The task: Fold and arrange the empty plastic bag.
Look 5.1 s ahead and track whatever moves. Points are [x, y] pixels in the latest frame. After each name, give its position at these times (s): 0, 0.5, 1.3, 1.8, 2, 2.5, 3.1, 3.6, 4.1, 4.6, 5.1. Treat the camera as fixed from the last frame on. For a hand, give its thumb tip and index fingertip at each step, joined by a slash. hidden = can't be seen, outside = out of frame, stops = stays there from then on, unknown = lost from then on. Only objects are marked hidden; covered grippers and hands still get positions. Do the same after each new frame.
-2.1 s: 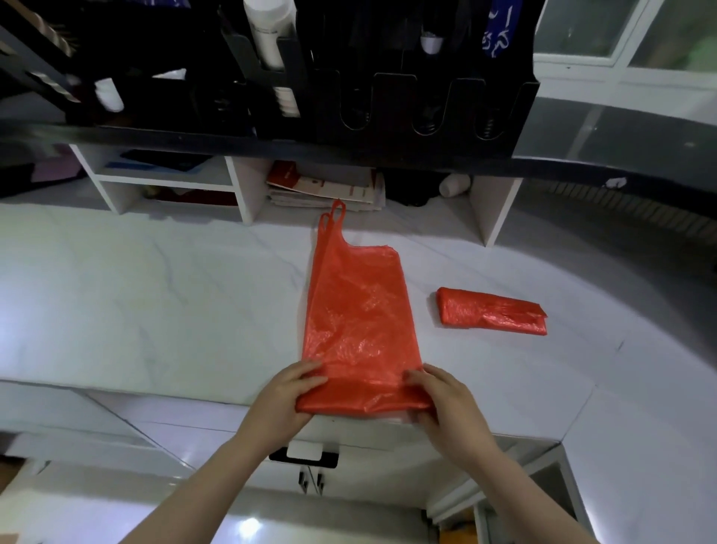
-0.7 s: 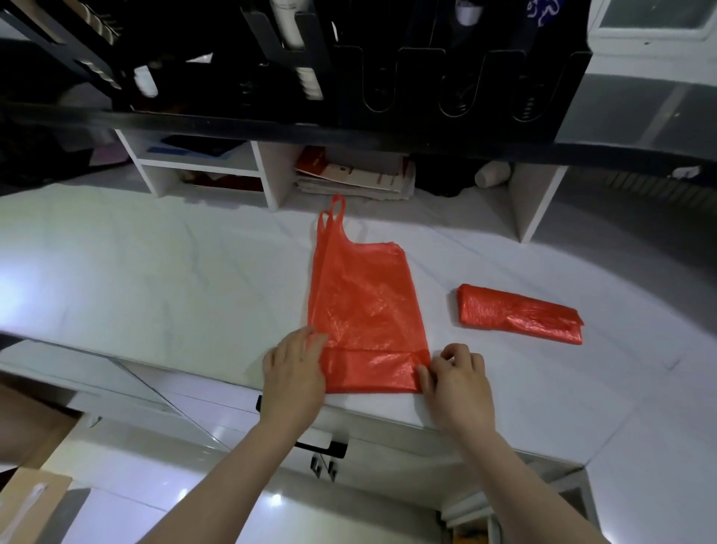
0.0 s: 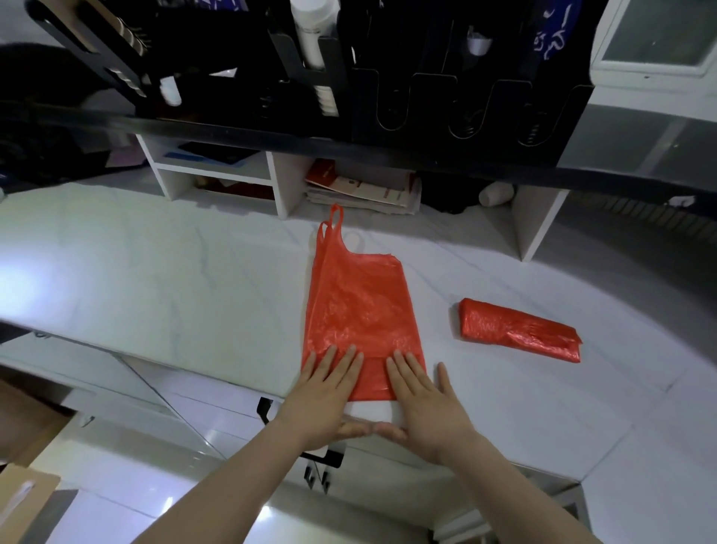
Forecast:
red plastic bag with handles: [361, 321] [380, 337] [380, 330] [386, 353] [382, 352] [382, 345] [381, 353] [389, 362] [391, 362] [388, 383] [389, 373]
left hand: [374, 424]/[360, 350] [329, 408]/[340, 381] [355, 396]/[370, 359] [336, 426]/[347, 383] [321, 404]/[333, 384] [331, 375]/[321, 344] [357, 425]/[361, 367] [335, 371]/[333, 359] [361, 398]/[369, 368] [337, 408]/[350, 385] [339, 379]/[361, 341]
right hand: [371, 423]/[392, 354] [429, 407]/[419, 394] [411, 383]/[415, 346] [426, 459]/[426, 401] [433, 430]/[434, 410] [438, 371]/[445, 372] [414, 440]/[409, 378] [442, 386]/[461, 364] [419, 406]/[428, 366] [448, 401]/[444, 402] [428, 380]/[439, 351]

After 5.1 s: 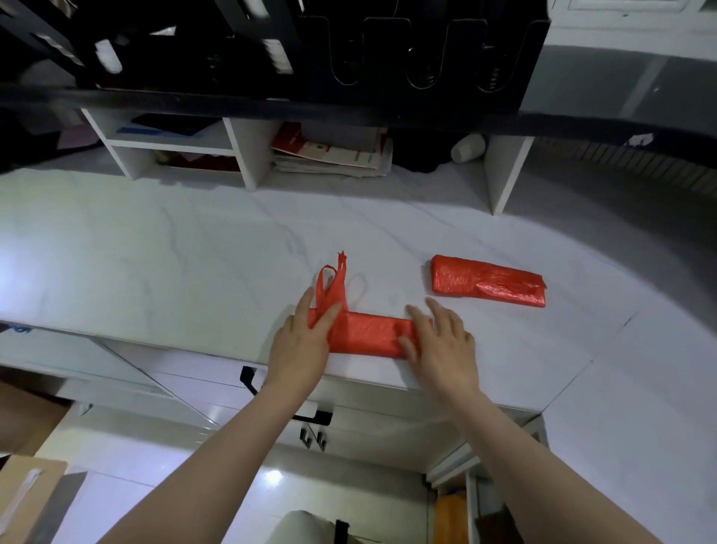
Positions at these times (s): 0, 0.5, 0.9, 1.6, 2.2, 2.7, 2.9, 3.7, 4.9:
red plastic bag with handles: [363, 332] [362, 340] [369, 349] [370, 344] [376, 246] [399, 217] [415, 237] outside hidden
folded shiny red plastic bag: [487, 280] [487, 280] [487, 280] [487, 280] [485, 280] [456, 301] [430, 331] outside hidden
left hand: [316, 342]/[334, 304] [344, 370]/[330, 314] [317, 353]/[323, 346] [346, 374]/[336, 313] [345, 274]/[351, 274] [373, 236]/[378, 226] [384, 251]/[390, 245] outside unknown
right hand: [400, 335]/[410, 307] [390, 397]/[386, 327] [411, 352]/[412, 347] [397, 361]/[403, 334] [475, 314]/[487, 268] [426, 320]/[463, 289] [383, 358]/[442, 320] outside unknown

